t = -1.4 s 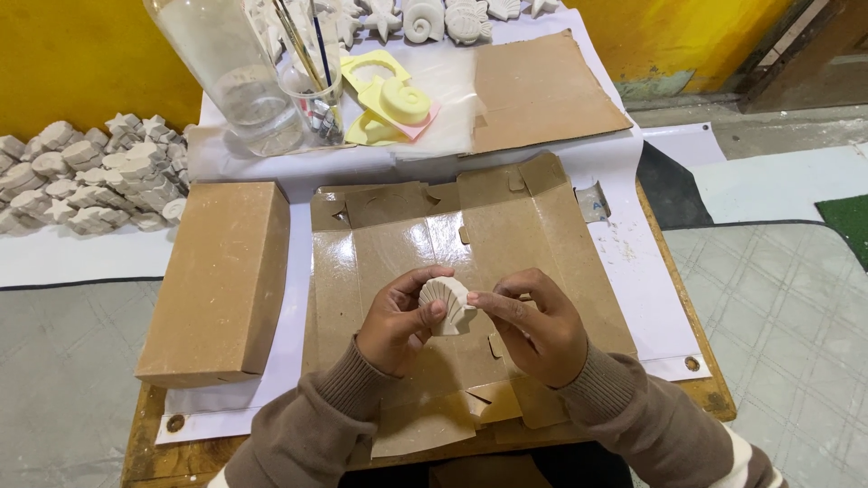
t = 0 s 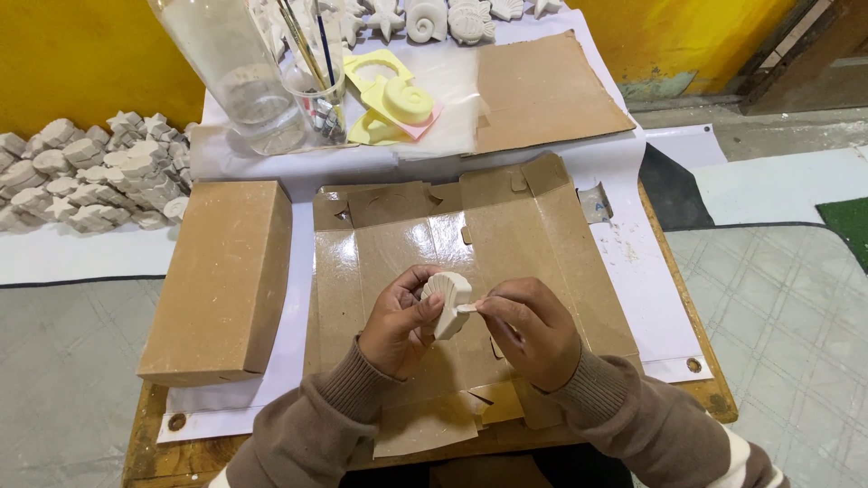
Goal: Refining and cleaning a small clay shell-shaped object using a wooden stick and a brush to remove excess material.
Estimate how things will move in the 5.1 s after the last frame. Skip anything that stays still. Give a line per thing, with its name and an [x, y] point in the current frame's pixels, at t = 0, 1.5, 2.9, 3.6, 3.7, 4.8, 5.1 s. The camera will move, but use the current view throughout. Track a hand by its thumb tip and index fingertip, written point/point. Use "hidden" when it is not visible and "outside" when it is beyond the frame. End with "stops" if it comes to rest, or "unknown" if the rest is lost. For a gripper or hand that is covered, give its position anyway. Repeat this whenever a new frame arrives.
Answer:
white clay scallop shell: [446, 304] [442, 295] [428, 283] [425, 279] [426, 279] [430, 281] [438, 288]
flat wooden stick: [469, 308] [460, 309] [469, 307] [491, 335] [496, 318] [501, 291] [459, 293]
left hand: [438, 292]/[440, 277] [431, 283]/[433, 274] [417, 269]/[413, 263] [415, 267]/[416, 267] [415, 267]/[416, 267] [422, 269]/[423, 250] [428, 274]/[429, 255]
right hand: [484, 301]/[480, 303] [475, 305]/[471, 308] [477, 310]/[470, 299] [469, 341]/[460, 313] [480, 329]/[472, 297] [501, 299]/[491, 284] [473, 294]/[466, 288]

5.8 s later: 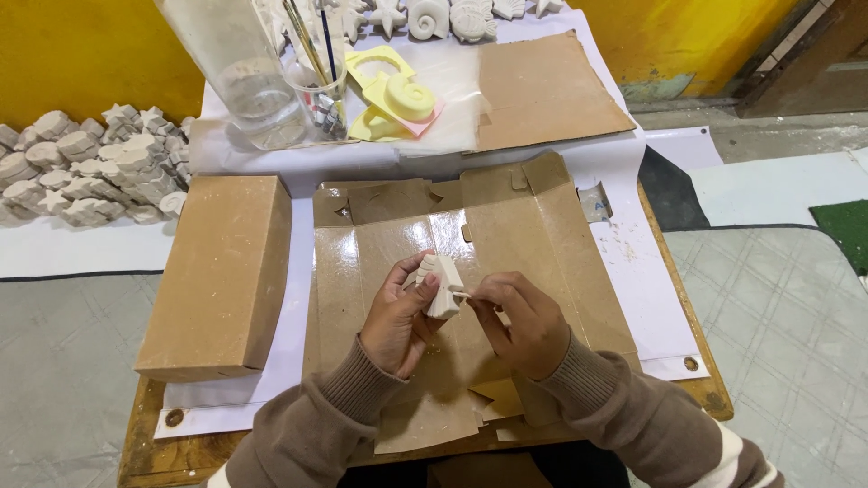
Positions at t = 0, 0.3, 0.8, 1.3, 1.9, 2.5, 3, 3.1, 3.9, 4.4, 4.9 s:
white clay scallop shell: [439, 286] [441, 289] [435, 287] [436, 288] [421, 272] [434, 279] [444, 287] [439, 286] [447, 292] [441, 291] [448, 307]
flat wooden stick: [462, 294] [465, 296] [458, 303] [460, 303] [502, 258] [593, 301] stops
left hand: [430, 274]/[427, 256] [432, 277]/[426, 259] [425, 269]/[416, 265] [426, 272]/[418, 269] [412, 261]/[391, 247] [428, 274]/[421, 256] [453, 298]/[420, 248] [453, 297]/[417, 246] [459, 304]/[418, 247] [444, 284]/[423, 258] [457, 318]/[432, 251]
right hand: [471, 291]/[471, 293] [474, 292]/[471, 294] [471, 301]/[471, 302] [466, 305]/[470, 302] [487, 254]/[494, 210] [508, 314]/[453, 268] [507, 323]/[458, 260] [503, 331]/[447, 276] [500, 346]/[452, 270] [471, 311]/[454, 261] [526, 307]/[463, 288]

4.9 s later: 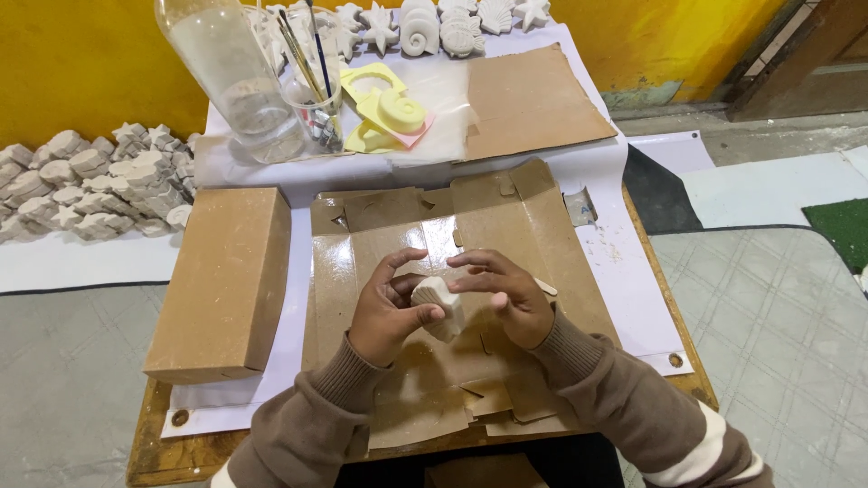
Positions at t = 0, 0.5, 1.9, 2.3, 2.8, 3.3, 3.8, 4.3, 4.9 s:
white clay scallop shell: [437, 306] [439, 306] [442, 291] [446, 292] [435, 274] [420, 263] [415, 268] [414, 268] [430, 273]
blue-handled paintbrush: [324, 70] [324, 70] [324, 70] [324, 70] [324, 70] [324, 70] [320, 53] [380, 46] [555, 312]
left hand: [445, 317]/[421, 254] [458, 324]/[422, 254] [448, 301]/[442, 290] [454, 304]/[449, 289] [435, 288]/[433, 277] [415, 276]/[418, 266] [409, 282]/[414, 264] [413, 281]/[411, 255] [438, 293]/[421, 253]
right hand: [506, 303]/[450, 287] [464, 308]/[457, 262] [503, 304]/[472, 234] [471, 289]/[464, 241] [473, 304]/[447, 253] [394, 85]/[388, 70] [313, 38]/[319, 34] outside [484, 301]/[483, 297]

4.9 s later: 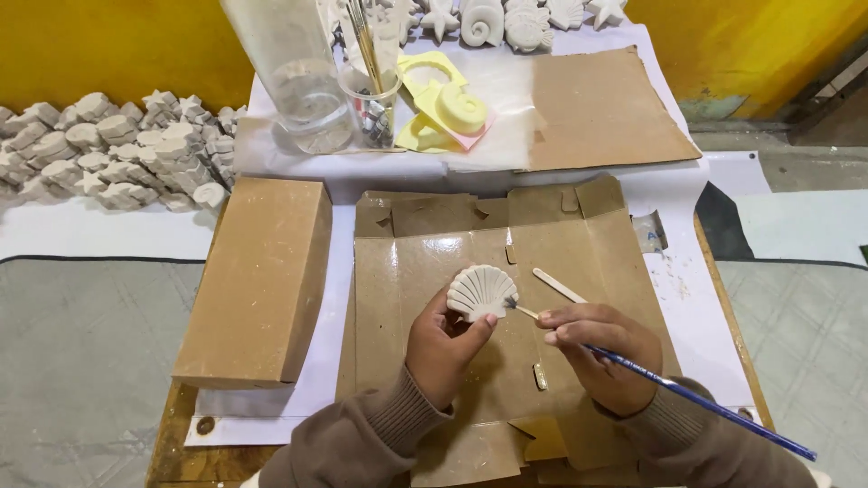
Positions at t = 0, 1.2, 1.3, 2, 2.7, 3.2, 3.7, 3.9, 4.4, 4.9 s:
white clay scallop shell: [483, 294] [500, 310] [500, 312] [501, 314] [499, 313] [497, 309] [506, 318] [509, 325] [510, 330] [512, 334]
blue-handled paintbrush: [660, 378] [668, 355] [654, 356] [658, 355] [652, 376] [655, 377] [663, 350] [655, 380] [676, 376] [644, 406]
left hand: [492, 319]/[473, 271] [507, 337]/[495, 282] [508, 339]/[498, 283] [509, 342]/[500, 284] [508, 341]/[498, 284] [503, 337]/[491, 283] [513, 345]/[505, 293] [518, 352]/[512, 298] [509, 355]/[514, 306] [524, 358]/[521, 307]
right hand: [551, 338]/[552, 335] [547, 331]/[564, 318] [545, 327]/[561, 314] [540, 334]/[555, 317] [549, 329]/[554, 322] [541, 340]/[553, 320] [551, 327]/[557, 314] [543, 350]/[547, 335] [550, 351]/[556, 335] [539, 357]/[545, 349]

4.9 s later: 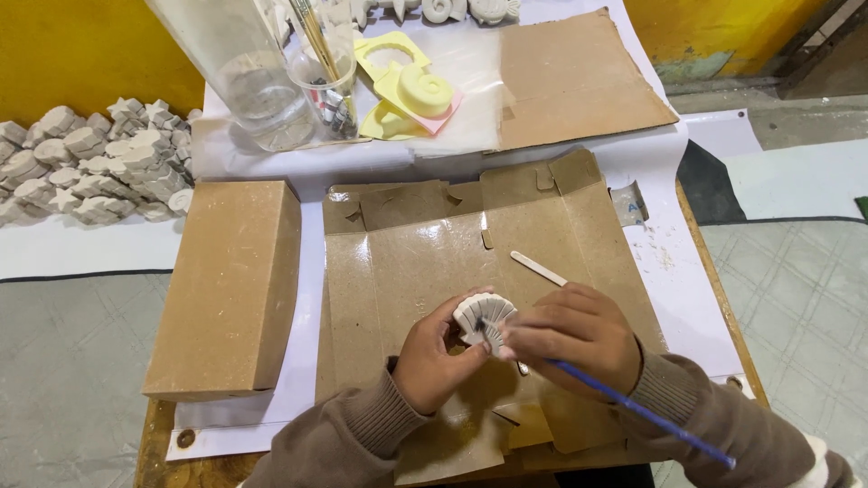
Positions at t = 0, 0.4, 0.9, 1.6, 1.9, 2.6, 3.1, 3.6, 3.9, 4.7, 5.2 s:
white clay scallop shell: [486, 321] [485, 319] [485, 319] [492, 326] [494, 327] [486, 322] [471, 306] [461, 296] [457, 291] [416, 276] [421, 274]
blue-handled paintbrush: [608, 392] [615, 376] [632, 348] [614, 390] [613, 392] [613, 367] [627, 363] [606, 349] [600, 349] [350, 17] [308, 27]
left hand: [498, 346]/[494, 293] [493, 345]/[491, 291] [491, 347]/[489, 292] [499, 351]/[501, 296] [497, 353]/[503, 300] [495, 348]/[494, 290] [478, 331]/[469, 276] [466, 321]/[456, 271] [460, 314]/[445, 267] [426, 294]/[407, 260] [435, 294]/[412, 257]
right hand: [507, 345]/[513, 337] [509, 340]/[515, 325] [519, 334]/[522, 314] [507, 360]/[508, 341] [502, 360]/[504, 342] [515, 332]/[517, 314] [520, 328]/[527, 307] [511, 325]/[517, 302] [517, 327]/[511, 303] outside [327, 46]/[336, 40]

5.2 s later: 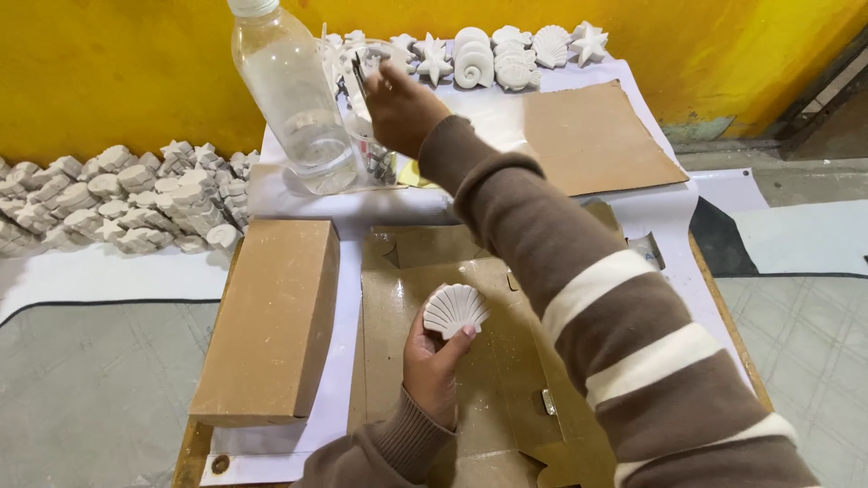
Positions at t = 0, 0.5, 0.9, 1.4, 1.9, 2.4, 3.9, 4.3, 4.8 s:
white clay scallop shell: [454, 310] [459, 310] [490, 317] [535, 326] [499, 336] [520, 351] [525, 352] [515, 345] [524, 361]
blue-handled paintbrush: [364, 92] [360, 87] [403, 114] stops
left hand: [469, 329]/[445, 294] [475, 324]/[450, 293] [502, 346]/[472, 295] [434, 309]/[474, 308] [498, 343]/[479, 301] [534, 385]/[514, 313] [541, 391]/[497, 304] [518, 357]/[507, 333] [529, 370]/[519, 358]
right hand: [378, 108]/[386, 103] [381, 106]/[373, 103] [533, 309]/[524, 248] [541, 335]/[549, 322] [505, 357]/[510, 327] [585, 378]/[539, 305] [550, 351]/[560, 302] [607, 351]/[549, 311] [593, 390]/[521, 333]

